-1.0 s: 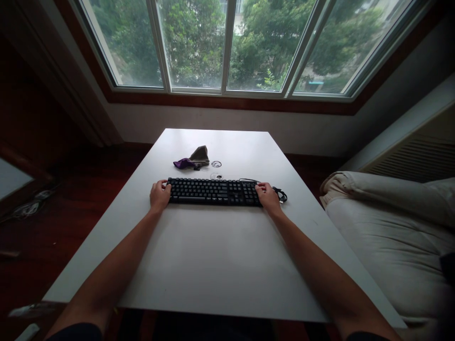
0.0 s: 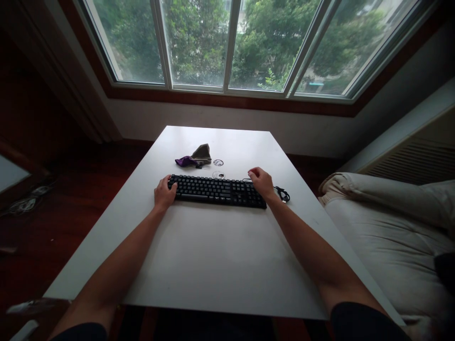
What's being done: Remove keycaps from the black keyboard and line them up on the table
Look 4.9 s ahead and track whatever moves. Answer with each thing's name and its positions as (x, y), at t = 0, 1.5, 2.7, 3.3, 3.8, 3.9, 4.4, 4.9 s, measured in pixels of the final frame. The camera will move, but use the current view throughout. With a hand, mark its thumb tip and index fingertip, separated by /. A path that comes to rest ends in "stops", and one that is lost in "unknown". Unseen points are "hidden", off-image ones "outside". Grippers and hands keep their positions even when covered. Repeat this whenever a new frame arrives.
thin cleaning brush: (205, 164) (220, 157) (232, 157) (188, 174) (179, 176) (183, 175) (189, 176) (193, 176)
left hand: (174, 183)/(171, 175) (173, 183)/(169, 174) (169, 181)/(169, 175) (163, 182)/(166, 181) stops
right hand: (250, 172)/(249, 174) (227, 153)/(228, 152) (229, 161)/(227, 164) (191, 174)/(190, 175) (183, 175)/(185, 178) (187, 175)/(188, 178) (195, 176)/(196, 177) (199, 177)/(199, 179)

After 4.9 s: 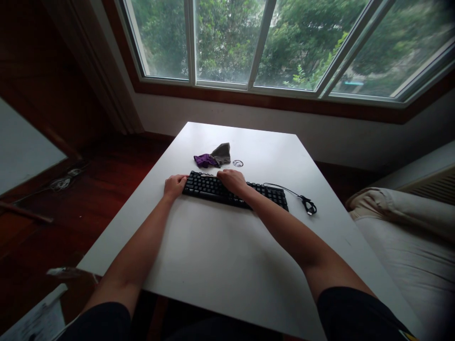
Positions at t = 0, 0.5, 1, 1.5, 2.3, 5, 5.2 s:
black wired keyboard: (235, 191) (234, 191) (232, 192) (232, 192) (234, 193) (246, 168) (245, 167)
thin cleaning brush: (215, 175) (224, 176) (233, 178) (245, 175) (234, 171) hidden hidden
left hand: (185, 177)/(188, 176) (186, 177)/(189, 176) (185, 178)/(188, 176) (187, 177)/(188, 177) (192, 179)/(191, 178) (195, 166)/(196, 161) (195, 162)/(199, 159)
right hand: (221, 177)/(220, 179) (229, 179)/(230, 182) (236, 179)/(236, 181) (250, 180)/(250, 180) (241, 171)/(239, 171) (307, 179)/(300, 173) (302, 182)/(299, 176)

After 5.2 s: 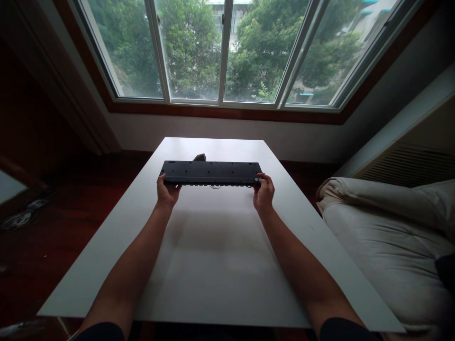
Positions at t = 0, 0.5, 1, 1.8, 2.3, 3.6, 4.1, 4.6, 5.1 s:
black wired keyboard: (212, 173) (208, 179) (211, 177) (206, 179) (205, 177) (202, 172) (207, 174) (209, 173) (208, 184)
left hand: (167, 175)/(171, 171) (170, 178)/(175, 174) (168, 176)/(172, 172) (164, 174)/(170, 170) (163, 173)/(169, 169) (157, 172)/(162, 169) (155, 165)/(162, 164) (156, 169)/(157, 165) (161, 180)/(162, 176)
right hand: (260, 180)/(258, 176) (260, 181)/(257, 182) (216, 175)/(212, 163) (192, 195)/(193, 171) (194, 194)/(192, 170) (245, 183)/(252, 167) (244, 180)/(246, 174) (258, 171)/(257, 171) (248, 178)/(247, 180)

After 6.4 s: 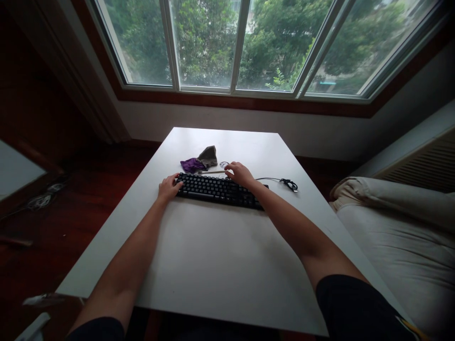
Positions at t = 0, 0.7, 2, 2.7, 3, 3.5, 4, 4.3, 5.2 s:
black wired keyboard: (220, 190) (219, 190) (219, 190) (219, 190) (216, 192) (217, 191) (217, 192) (216, 192) (211, 192)
thin cleaning brush: (215, 171) (215, 174) (187, 176) (189, 177) (197, 179) (196, 179) (202, 179) (208, 179) (216, 180)
left hand: (181, 183)/(179, 175) (182, 185)/(184, 178) (190, 200)/(192, 186) (190, 200)/(191, 185) (188, 200)/(190, 186) (189, 200)/(190, 186) (193, 201)/(193, 186) (193, 200)/(193, 186) (194, 201)/(197, 187)
right hand: (226, 173)/(224, 171) (222, 176)/(220, 174) (194, 177)/(187, 175) (201, 178)/(191, 177) (208, 181)/(198, 179) (204, 182)/(198, 180) (209, 181)/(205, 180) (214, 182)/(209, 181) (222, 181)/(218, 180)

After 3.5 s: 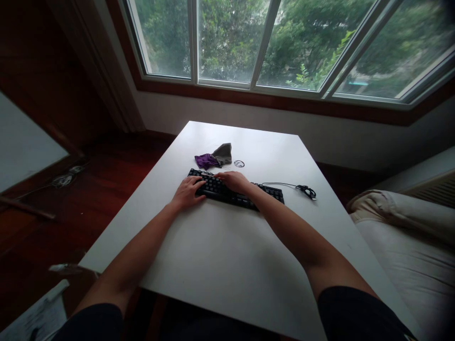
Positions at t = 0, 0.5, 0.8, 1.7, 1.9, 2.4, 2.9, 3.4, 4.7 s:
thin cleaning brush: (213, 175) (219, 176) (225, 177) (233, 178) (227, 177) (232, 178) (240, 179) (235, 176) (252, 180)
left hand: (205, 195)/(207, 182) (208, 197)/(210, 182) (208, 196)/(209, 183) (209, 197)/(213, 184) (209, 197)/(213, 184) (209, 197)/(213, 184) (214, 198)/(216, 184) (214, 197)/(217, 184) (220, 197)/(225, 184)
right hand: (220, 179)/(214, 177) (226, 179)/(221, 178) (231, 180)/(226, 179) (239, 180)/(234, 179) (235, 179)/(230, 178) (240, 180)/(234, 178) (248, 181)/(241, 179) (242, 179)/(237, 178) (258, 184)/(253, 183)

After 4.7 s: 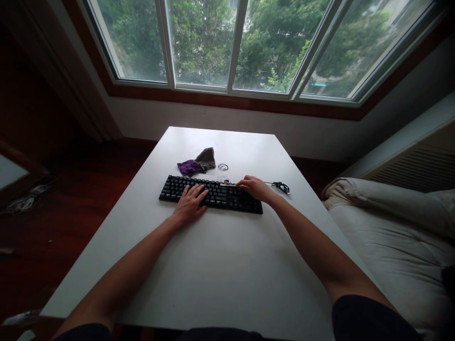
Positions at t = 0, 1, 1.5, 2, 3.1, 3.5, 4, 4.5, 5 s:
thin cleaning brush: (235, 185) (242, 187) (253, 187) (247, 188) (253, 187) (251, 187) (239, 186) (238, 185) (203, 180)
right hand: (241, 187)/(236, 187) (250, 190)/(244, 189) (259, 190)/(255, 190) (254, 189)/(249, 188) (260, 189)/(255, 189) (258, 189)/(253, 189) (246, 188)/(240, 187) (246, 188)/(240, 187) (209, 181)/(205, 181)

